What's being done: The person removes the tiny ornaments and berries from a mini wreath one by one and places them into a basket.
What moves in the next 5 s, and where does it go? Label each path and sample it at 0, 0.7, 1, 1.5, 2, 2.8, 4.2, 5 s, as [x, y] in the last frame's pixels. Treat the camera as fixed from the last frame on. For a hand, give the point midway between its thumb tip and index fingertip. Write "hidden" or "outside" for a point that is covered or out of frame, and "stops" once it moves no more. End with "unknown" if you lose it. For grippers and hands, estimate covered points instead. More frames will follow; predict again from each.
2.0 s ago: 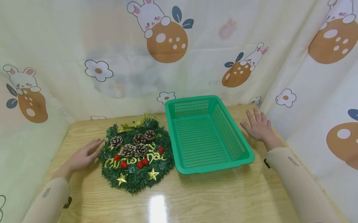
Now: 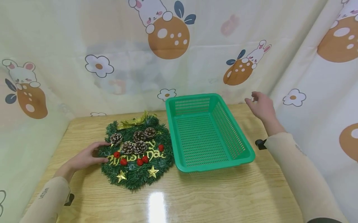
white-tipped pine cone: [116, 139] [116, 139] [116, 139] [116, 139] [116, 139] [116, 139] [115, 138] [119, 122]
right hand: [252, 95] [205, 86] [182, 88] [150, 101] [131, 116] [123, 130] [123, 137] [126, 120]

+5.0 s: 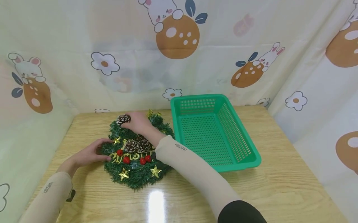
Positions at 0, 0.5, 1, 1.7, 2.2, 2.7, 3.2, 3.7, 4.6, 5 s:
white-tipped pine cone: [124, 120] [143, 105] [161, 99] [184, 104] [186, 113] [185, 117] [184, 120] stops
right hand: [131, 119] [149, 105] [167, 99] [189, 104] [191, 113] [190, 116] [189, 120] [191, 118] [183, 106] [175, 105]

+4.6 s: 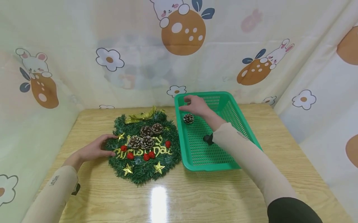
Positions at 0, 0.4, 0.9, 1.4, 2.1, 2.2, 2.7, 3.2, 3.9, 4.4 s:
white-tipped pine cone: [157, 128] [157, 128] [157, 128] [157, 128] [157, 128] [157, 128] [156, 130] [156, 128] [156, 124] [157, 113]
right hand: [187, 104] [180, 103] [168, 101] [158, 109] [155, 118] [156, 119] [158, 124] [159, 126] [160, 123] [159, 115]

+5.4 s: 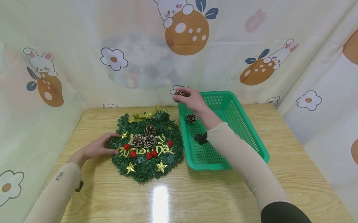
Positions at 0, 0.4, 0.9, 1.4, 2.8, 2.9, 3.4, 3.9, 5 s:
white-tipped pine cone: [180, 95] [193, 99] [202, 107] [203, 113] [202, 117] stops
right hand: [180, 94] [196, 95] [204, 104] [204, 109] [204, 113] [205, 113] [205, 109] [200, 94] [169, 97]

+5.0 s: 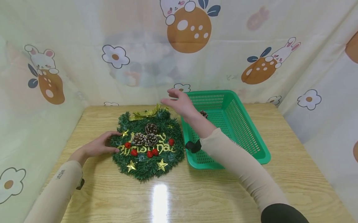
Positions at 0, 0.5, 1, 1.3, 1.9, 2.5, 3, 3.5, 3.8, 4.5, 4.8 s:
white-tipped pine cone: [152, 140] [152, 140] [152, 140] [152, 140] [152, 138] [152, 138] [151, 139] [151, 138] [151, 136] [154, 119] [165, 107]
right hand: [171, 96] [163, 106] [158, 118] [156, 124] [155, 131] [155, 136] [155, 137] [155, 135] [154, 133] [156, 116] [167, 105]

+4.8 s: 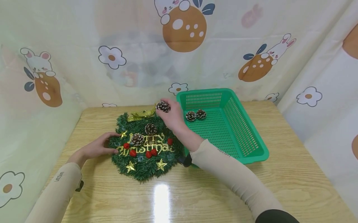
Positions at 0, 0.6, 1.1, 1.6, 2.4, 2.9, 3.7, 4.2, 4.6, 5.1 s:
white-tipped pine cone: [163, 107] [181, 96] [194, 93] [209, 97] [213, 106] [213, 109] [215, 112] [213, 115] stops
right hand: [165, 105] [182, 94] [197, 92] [212, 96] [217, 105] [217, 108] [218, 109] [217, 108] [218, 98] [211, 87]

